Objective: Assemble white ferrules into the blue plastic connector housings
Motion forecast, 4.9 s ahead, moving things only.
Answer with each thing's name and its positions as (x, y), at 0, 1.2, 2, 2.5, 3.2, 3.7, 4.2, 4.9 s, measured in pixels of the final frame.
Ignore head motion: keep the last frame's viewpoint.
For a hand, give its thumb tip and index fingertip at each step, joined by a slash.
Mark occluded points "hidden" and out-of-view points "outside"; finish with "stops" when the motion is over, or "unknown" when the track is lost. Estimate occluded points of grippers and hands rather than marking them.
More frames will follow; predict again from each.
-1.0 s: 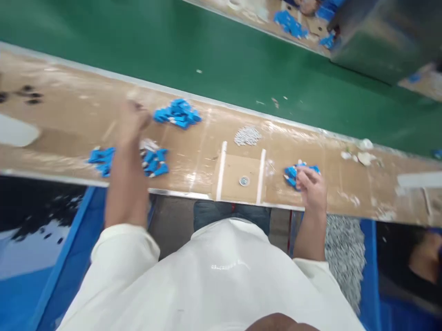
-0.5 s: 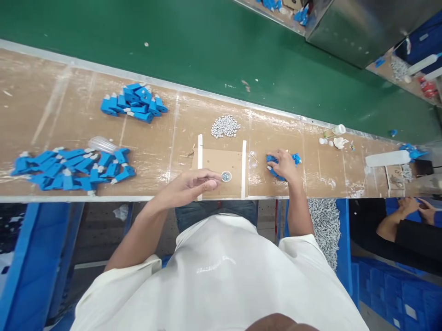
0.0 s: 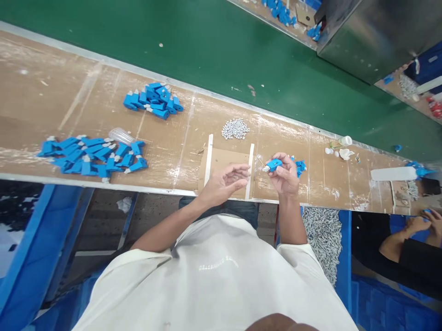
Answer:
blue connector housing: (274, 165) (207, 171) (211, 173) (224, 182) (224, 187) (224, 187) (215, 179) (214, 180)
thin applicator stick: hidden (238, 170) (238, 170) (245, 172) (234, 177) (232, 179) (238, 169) hidden
left hand: (248, 182)/(250, 170) (206, 165)/(209, 164) (211, 169)/(212, 166) (224, 178)/(224, 178) (225, 181)/(225, 183) (225, 181)/(227, 183) (215, 175)/(215, 175) (215, 176)/(215, 174)
right hand: (275, 167)/(273, 158) (233, 169)/(233, 168) (234, 170)/(233, 173) (251, 165)/(251, 167) (242, 178)/(236, 176) (241, 180)/(234, 179) (242, 171)/(238, 170) (246, 138)/(243, 139)

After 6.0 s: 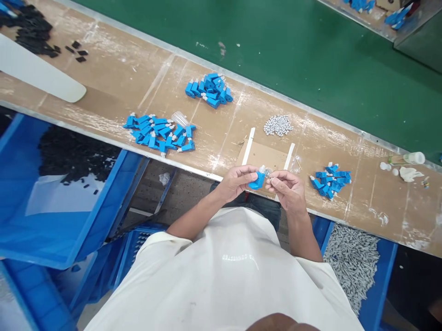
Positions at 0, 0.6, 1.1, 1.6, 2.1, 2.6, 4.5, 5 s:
blue connector housing: (258, 180) (259, 183) (258, 184) (258, 185) (263, 191) (250, 164) hidden hidden
blue connector housing: outside outside outside outside outside outside outside (407, 124)
left hand: (258, 176)/(259, 174) (259, 180)/(260, 176) (259, 181)/(260, 177) (260, 183)/(260, 180) (265, 186)/(264, 187) (251, 157)/(246, 157) (255, 189)/(250, 183) unknown
right hand: (272, 180)/(269, 177) (266, 181)/(267, 182) (263, 181)/(265, 182) (260, 185)/(266, 184) (270, 189)/(266, 179) (273, 184)/(267, 172) unknown

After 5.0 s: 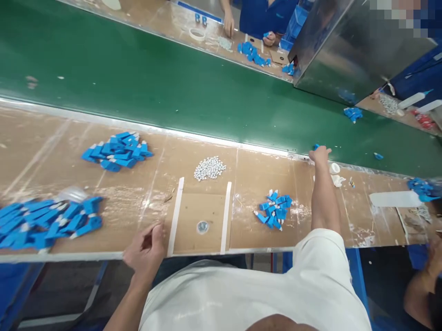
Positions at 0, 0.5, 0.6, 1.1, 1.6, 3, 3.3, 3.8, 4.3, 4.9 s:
blue connector housing: (308, 149) (300, 137) (287, 143) (217, 226) (180, 230) (173, 221) (174, 222) (180, 232) (186, 242) (181, 249)
thin applicator stick: hidden hidden hidden hidden hidden (205, 218) (205, 218) (209, 217) (191, 243) (190, 245)

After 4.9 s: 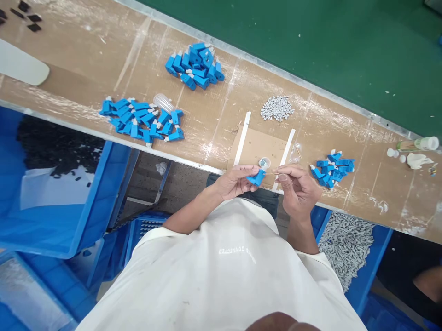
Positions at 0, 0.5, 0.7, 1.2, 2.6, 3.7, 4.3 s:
blue connector housing: (257, 177) (256, 179) (256, 179) (255, 179) (243, 162) (260, 169) (262, 170)
small white ferrule: hidden hidden hidden hidden (287, 119) (280, 165) (269, 165)
left hand: (262, 171)/(257, 176) (262, 172)/(255, 178) (262, 172)/(254, 178) (260, 174)/(257, 178) (244, 157)/(248, 157) (261, 160)/(261, 165) (264, 162)/(264, 164)
right hand: (280, 175)/(275, 172) (279, 178)/(271, 176) (278, 179)/(270, 177) (285, 176)/(279, 176) (286, 119)/(284, 121) (280, 164)/(279, 165) (271, 166)/(270, 168)

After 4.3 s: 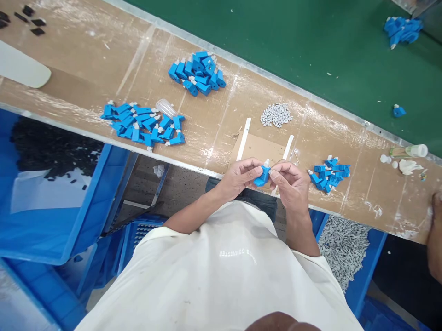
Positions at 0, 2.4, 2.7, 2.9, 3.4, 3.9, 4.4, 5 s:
blue connector housing: (399, 111) (386, 95) (383, 86) (382, 106) (327, 174) (292, 174) (246, 160) (242, 160)
right hand: (271, 172)/(270, 174) (377, 96)/(391, 100) (372, 85)/(371, 99) (385, 111)/(352, 119) (323, 177)/(298, 178) (298, 170)/(279, 172) (269, 164)/(268, 162) (271, 166)/(267, 168)

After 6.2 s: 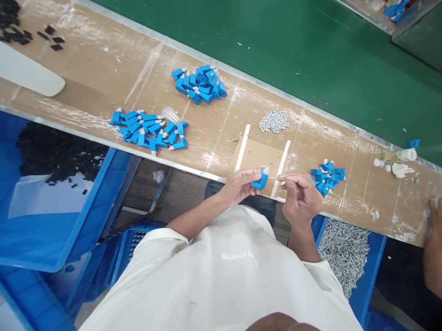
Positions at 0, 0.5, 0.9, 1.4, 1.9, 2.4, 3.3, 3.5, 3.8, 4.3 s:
blue connector housing: (260, 181) (261, 181) (259, 181) (256, 179) (247, 174) (227, 161) (234, 166) (234, 165) (233, 165) (243, 176)
thin applicator stick: (275, 178) (274, 178) (273, 179) (278, 178) (275, 166) hidden hidden hidden hidden hidden
small white ferrule: hidden hidden hidden hidden hidden hidden (264, 130) (263, 129) (270, 151) (284, 171)
left hand: (264, 175)/(257, 181) (264, 175)/(257, 182) (262, 175)/(258, 182) (259, 174)/(256, 177) (249, 170)/(248, 171) (229, 157)/(230, 158) (235, 161)/(233, 160) (235, 161)/(234, 160) (234, 161)/(233, 160) (246, 171)/(243, 172)
right hand: (288, 183)/(285, 180) (283, 183)/(278, 181) (281, 184)/(275, 182) (293, 180)/(289, 179) (277, 169)/(272, 169) (278, 143)/(275, 144) (266, 133)/(263, 135) (263, 134)/(264, 135) (269, 150)/(271, 149) (285, 174)/(283, 169)

